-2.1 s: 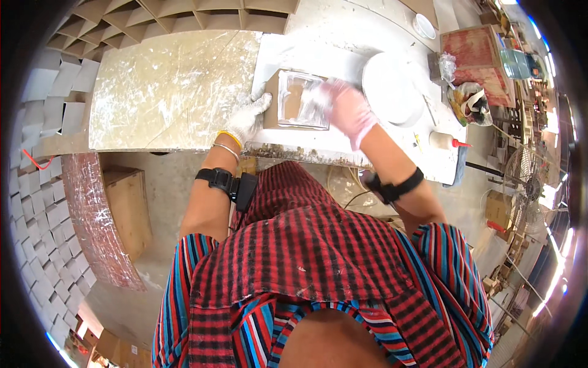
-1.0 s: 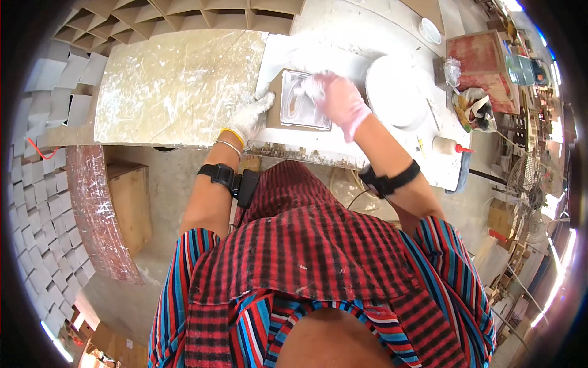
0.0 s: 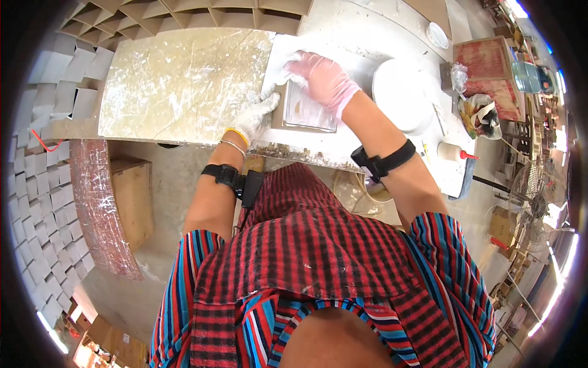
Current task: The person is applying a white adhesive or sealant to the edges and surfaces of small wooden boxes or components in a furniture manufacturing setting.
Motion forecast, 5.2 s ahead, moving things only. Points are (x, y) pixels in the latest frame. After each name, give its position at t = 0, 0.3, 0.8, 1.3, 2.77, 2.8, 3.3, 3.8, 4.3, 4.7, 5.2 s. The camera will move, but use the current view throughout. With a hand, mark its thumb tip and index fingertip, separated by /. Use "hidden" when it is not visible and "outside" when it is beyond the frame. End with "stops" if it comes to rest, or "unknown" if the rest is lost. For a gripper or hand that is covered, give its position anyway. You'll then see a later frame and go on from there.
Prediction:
small white glue applicator pad: (288, 72) (296, 65) (291, 71) (333, 113) (304, 127) (312, 129) (312, 133) (335, 86) (347, 77) (332, 88) (356, 77)
right hand: (308, 80)/(290, 65) (311, 77)/(295, 58) (313, 76)/(297, 58) (344, 120)/(344, 103) (312, 140)/(301, 127) (320, 142)/(310, 129) (323, 148)/(311, 134) (339, 88)/(346, 79) (346, 82)/(349, 73) (338, 80)/(344, 73) (354, 79)/(358, 70)

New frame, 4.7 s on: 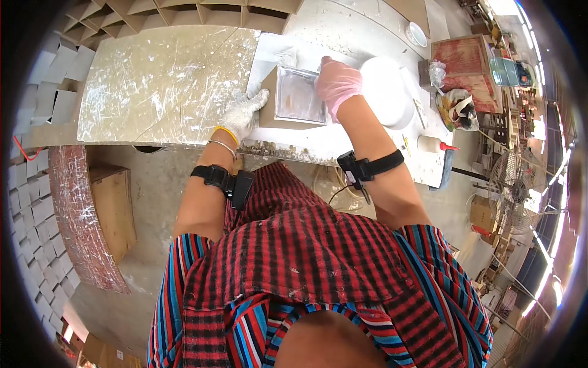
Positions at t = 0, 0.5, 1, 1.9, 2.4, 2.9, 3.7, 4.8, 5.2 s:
small open wooden box: (295, 98) (301, 101) (291, 105) (295, 105) (291, 103) (294, 103) (297, 103) (288, 104) (280, 104)
small white glue applicator pad: (320, 85) (344, 75) (290, 79) (299, 91) (291, 114) (317, 124) (329, 77) (303, 123) (309, 110)
left hand: (265, 92)/(269, 87) (275, 99)/(277, 93) (271, 101)/(270, 95) (269, 102)/(268, 97) (263, 103)/(263, 97) (265, 102)/(264, 98) (266, 103)/(266, 96) (261, 102)/(263, 97) (252, 105)/(258, 101)
right hand: (326, 77)/(331, 70) (342, 76)/(346, 68) (291, 86)/(300, 69) (305, 106)/(298, 92) (305, 121)/(293, 105) (330, 128)/(316, 117) (338, 81)/(331, 70) (315, 125)/(308, 110) (328, 106)/(319, 97)

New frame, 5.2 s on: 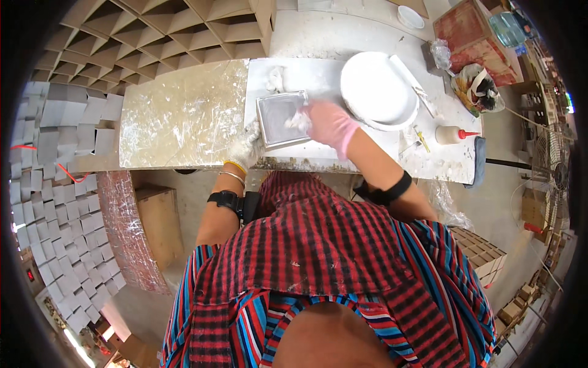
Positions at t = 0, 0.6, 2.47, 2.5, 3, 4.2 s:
small open wooden box: (282, 120) (284, 110) (295, 122) (293, 122) (296, 117) (291, 124)
small white glue applicator pad: (297, 121) (333, 110) (292, 153) (286, 156) (281, 134) (301, 85)
left hand: (256, 125)/(263, 120) (301, 136)/(301, 118) (289, 158)/(260, 111) (288, 157)/(260, 112) (291, 156)/(263, 111) (286, 160)/(257, 113)
right hand: (314, 115)/(305, 107) (336, 112)/(336, 102) (295, 147)/(297, 146) (289, 151)/(292, 148) (283, 142)/(286, 125) (307, 89)/(296, 75)

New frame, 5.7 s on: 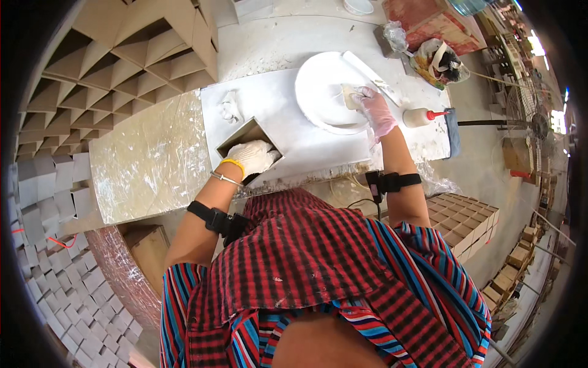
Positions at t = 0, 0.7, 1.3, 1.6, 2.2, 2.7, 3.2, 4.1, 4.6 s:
small open wooden box: (249, 147) (228, 128) (197, 129) (191, 133) (208, 155) (217, 158) (221, 159) (212, 155) (194, 150)
small white glue applicator pad: (351, 96) (258, 122) (222, 133) (212, 147) (196, 151) (184, 189) (179, 150) (198, 134) (208, 163)
left hand: (271, 152)/(268, 151) (205, 125)/(222, 115) (175, 126)/(194, 111) (167, 130)/(188, 112) (171, 143)/(196, 129) (191, 154)/(207, 140) (186, 152)/(206, 137) (175, 144)/(195, 130) (158, 140)/(178, 124)
right hand: (353, 95)/(353, 90) (263, 129)/(263, 113) (229, 142)/(231, 123) (218, 153)/(210, 137) (219, 149)/(196, 139) (194, 176)/(174, 174) (194, 146)/(178, 137) (214, 143)/(196, 138) (228, 164)/(202, 160)

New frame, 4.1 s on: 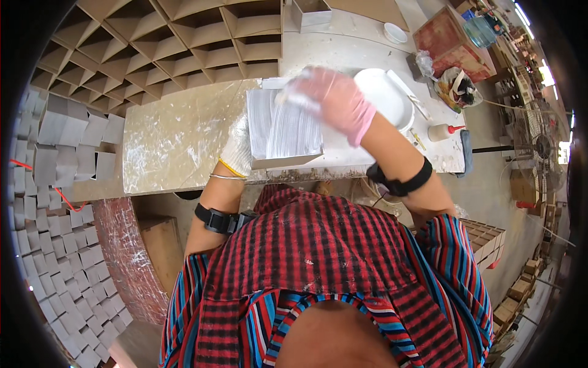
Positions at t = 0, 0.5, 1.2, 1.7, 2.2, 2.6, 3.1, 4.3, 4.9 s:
small open wooden box: (284, 126) (269, 117) (271, 116) (270, 117) (266, 116) (264, 110) (257, 108) (256, 92) (262, 100)
small white glue applicator pad: (289, 97) (303, 116) (269, 113) (253, 99) (243, 111) (279, 77) (327, 76) (256, 121) (295, 88)
left hand: (251, 108)/(273, 101) (237, 99)/(260, 91) (233, 90)/(263, 82) (228, 94)/(255, 86) (230, 97)/(259, 89) (225, 95)/(254, 81) (223, 103)/(243, 88) (227, 87)/(248, 76) (231, 92)/(257, 82)
right hand: (301, 107)/(287, 100) (317, 123)/(302, 110) (283, 113)/(277, 103) (268, 101)/(266, 95) (262, 113)/(254, 106) (291, 94)/(287, 81) (329, 79)/(329, 70) (270, 125)/(269, 109) (303, 99)/(296, 88)

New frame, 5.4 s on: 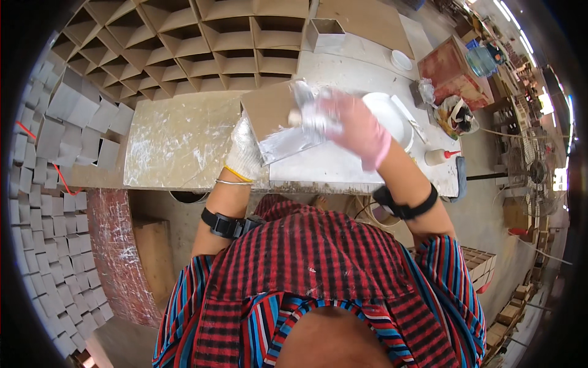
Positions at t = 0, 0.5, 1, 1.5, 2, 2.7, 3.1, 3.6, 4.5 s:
small open wooden box: (284, 121) (289, 125) (298, 131) (283, 119) (291, 128) (292, 138) (286, 138) (281, 132) (285, 130)
small white glue applicator pad: (301, 118) (278, 136) (277, 82) (262, 158) (263, 95) (273, 85) (303, 84) (290, 125) (263, 154)
left hand: (259, 105)/(283, 100) (261, 109)/(283, 108) (267, 113)/(284, 114) (256, 104)/(275, 103) (264, 108)/(282, 108) (266, 118)/(281, 118) (255, 118)/(276, 115) (247, 113)/(269, 109) (253, 114)/(274, 111)
right hand: (314, 121)/(303, 105) (290, 126)/(280, 120) (279, 92)/(276, 80) (280, 155)/(261, 147) (270, 103)/(269, 85) (282, 93)/(276, 78) (307, 91)/(309, 76) (306, 124)/(293, 118) (280, 141)/(261, 132)

